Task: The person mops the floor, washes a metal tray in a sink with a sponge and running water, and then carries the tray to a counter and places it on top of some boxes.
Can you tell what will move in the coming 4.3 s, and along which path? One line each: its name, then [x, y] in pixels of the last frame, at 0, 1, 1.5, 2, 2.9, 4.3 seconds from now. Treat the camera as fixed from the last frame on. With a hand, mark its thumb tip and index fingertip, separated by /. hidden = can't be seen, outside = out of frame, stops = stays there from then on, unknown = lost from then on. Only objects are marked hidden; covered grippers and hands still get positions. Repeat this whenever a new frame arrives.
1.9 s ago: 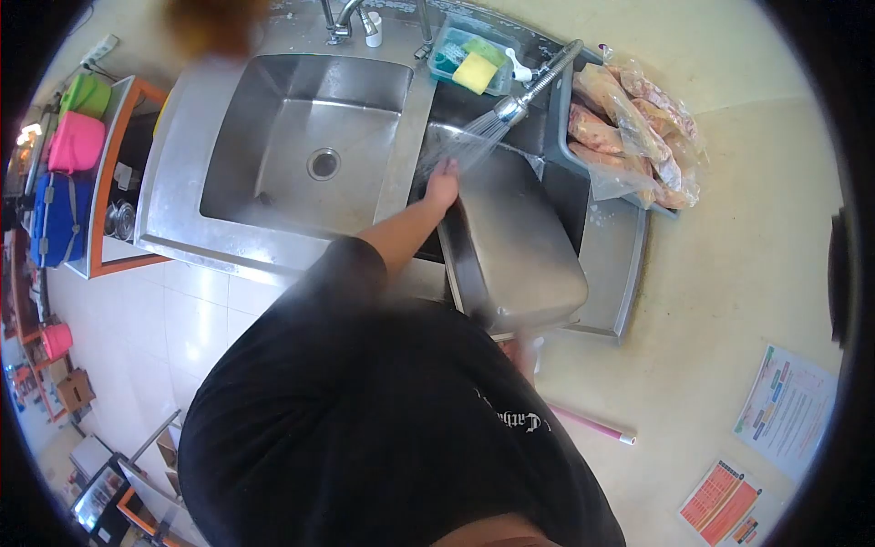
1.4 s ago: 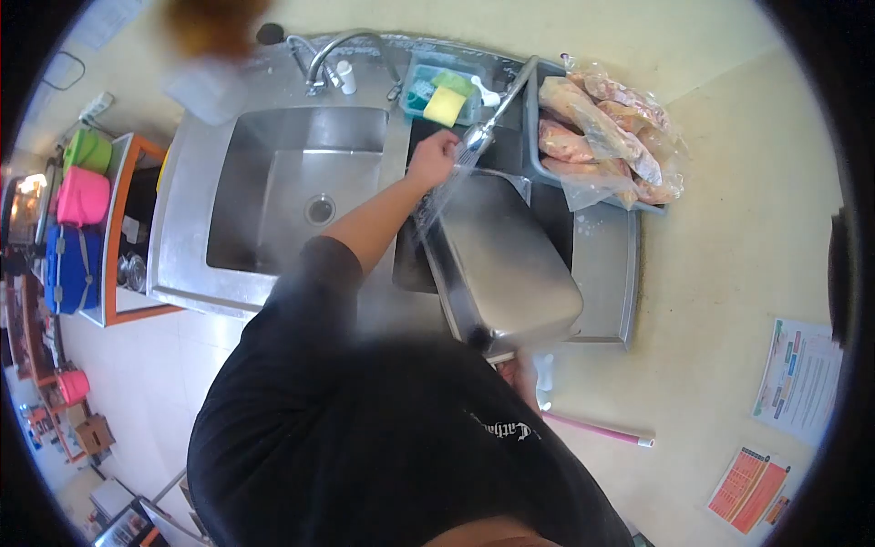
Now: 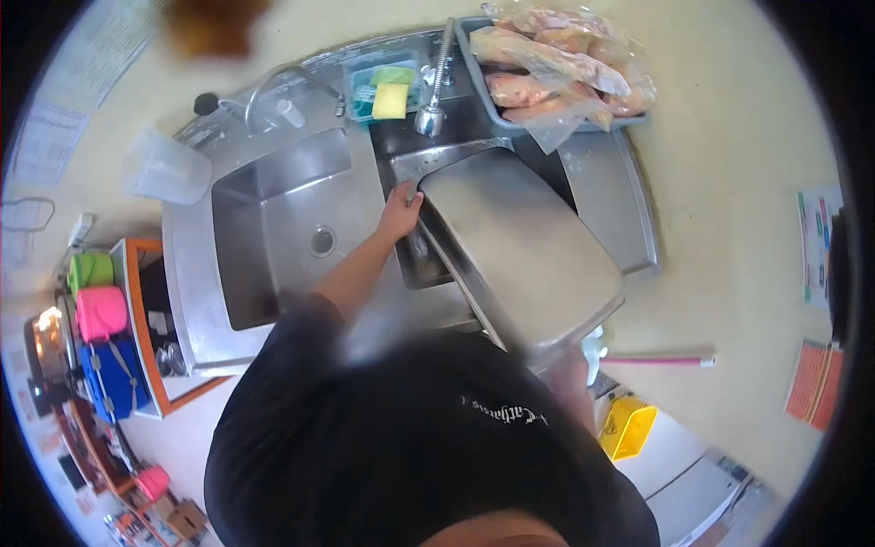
large deep steel tray: [513, 253] [524, 345] [512, 361] [520, 385] outside outside
left hand: [418, 196]/[409, 184] [348, 346]/[344, 312] [348, 366]/[348, 315] [351, 363]/[342, 316] [516, 518]/[516, 515] outside
right hand: [570, 343]/[563, 332] [563, 444]/[556, 429] [555, 466]/[553, 450] [569, 491]/[566, 473] outside outside

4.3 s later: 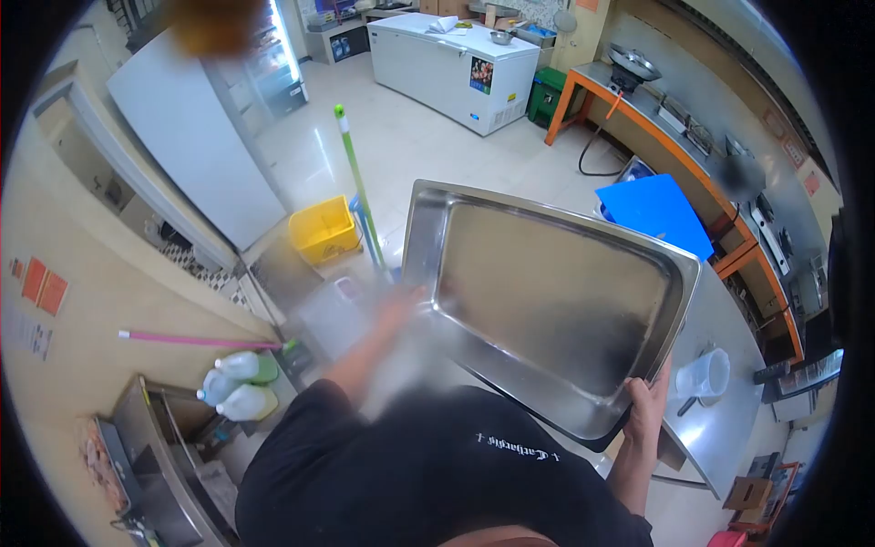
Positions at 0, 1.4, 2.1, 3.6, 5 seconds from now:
large deep steel tray: [544, 308] [449, 74] [360, 125] [338, 62] [326, 13]
left hand: [424, 292]/[409, 291] [434, 98]/[439, 103] [357, 126]/[359, 132] [339, 62]/[337, 67] [320, 15]/[320, 17]
right hand: [632, 384]/[657, 340] [487, 78]/[498, 75] [525, 154]/[526, 161] [411, 16]/[411, 17] [375, 14]/[380, 11]

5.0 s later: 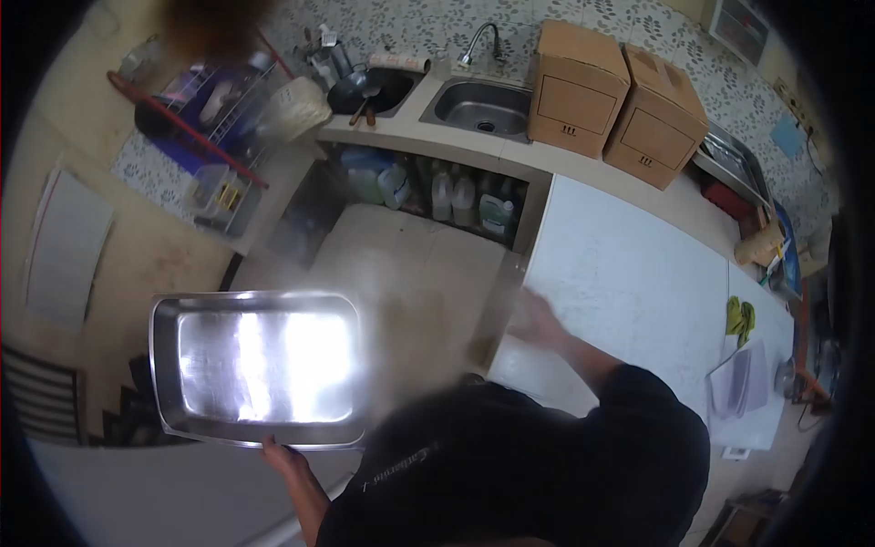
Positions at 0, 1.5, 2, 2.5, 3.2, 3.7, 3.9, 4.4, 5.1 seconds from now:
large deep steel tray: [260, 366] [579, 64] [569, 60] [587, 52] [603, 55] [607, 57] [608, 57] [600, 56] [600, 56]
steel tray with a lid inside: [731, 161] [731, 161] [731, 161] [731, 161] [731, 161] [736, 159] [746, 158] [757, 100] [617, 1]
left hand: [268, 432]/[270, 426] [407, 131]/[412, 121] [485, 30]/[491, 34] outside/[510, 0] [561, 31]/[570, 18] [560, 29]/[569, 20] [560, 31]/[569, 19] [533, 16]/outside [426, 42]/[436, 24]
right hand: [513, 336]/[518, 298] [549, 61]/[555, 70] [556, 76]/[597, 70] [540, 33]/[539, 24] [716, 152]/[713, 157] [735, 167]/[736, 172] [755, 164]/[754, 168] [764, 105]/[765, 109] outside

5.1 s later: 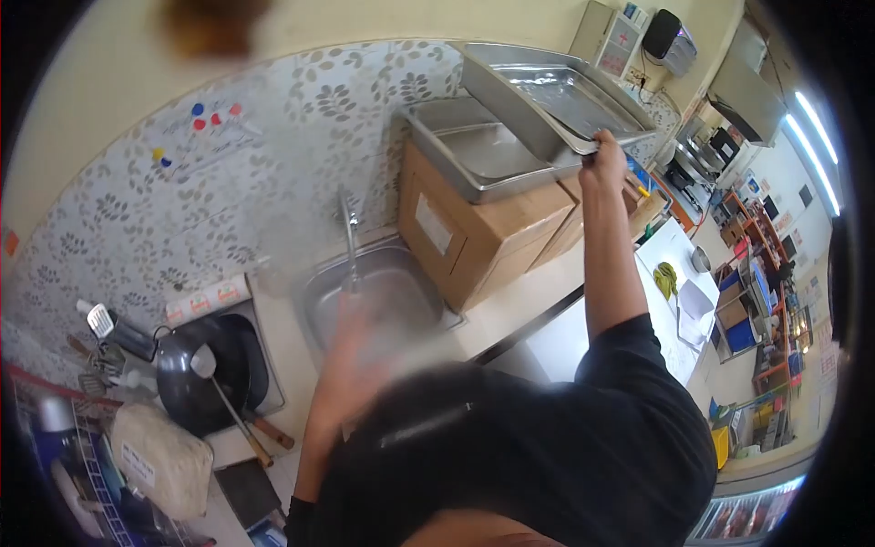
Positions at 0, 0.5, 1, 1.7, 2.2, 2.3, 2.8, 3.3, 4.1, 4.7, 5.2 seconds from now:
steel tray with a lid inside: [554, 98] [499, 117] [511, 139] [511, 139] [511, 139] [511, 139] [511, 139] hidden hidden hidden hidden
left hand: [389, 360]/[369, 304] [319, 419]/[294, 378] [364, 409]/[361, 368] [526, 401]/[517, 400] [469, 430]/[460, 437] [446, 446]/[439, 451] [360, 542]/outside [445, 498]/[441, 497] [767, 464]/[770, 459] unknown
right hand: [597, 132]/[600, 135] [525, 136]/[528, 138] [544, 206]/[538, 232] [544, 449]/[546, 442] [564, 497]/[562, 496] [566, 496]/[564, 495] [635, 461]/[634, 447] unknown

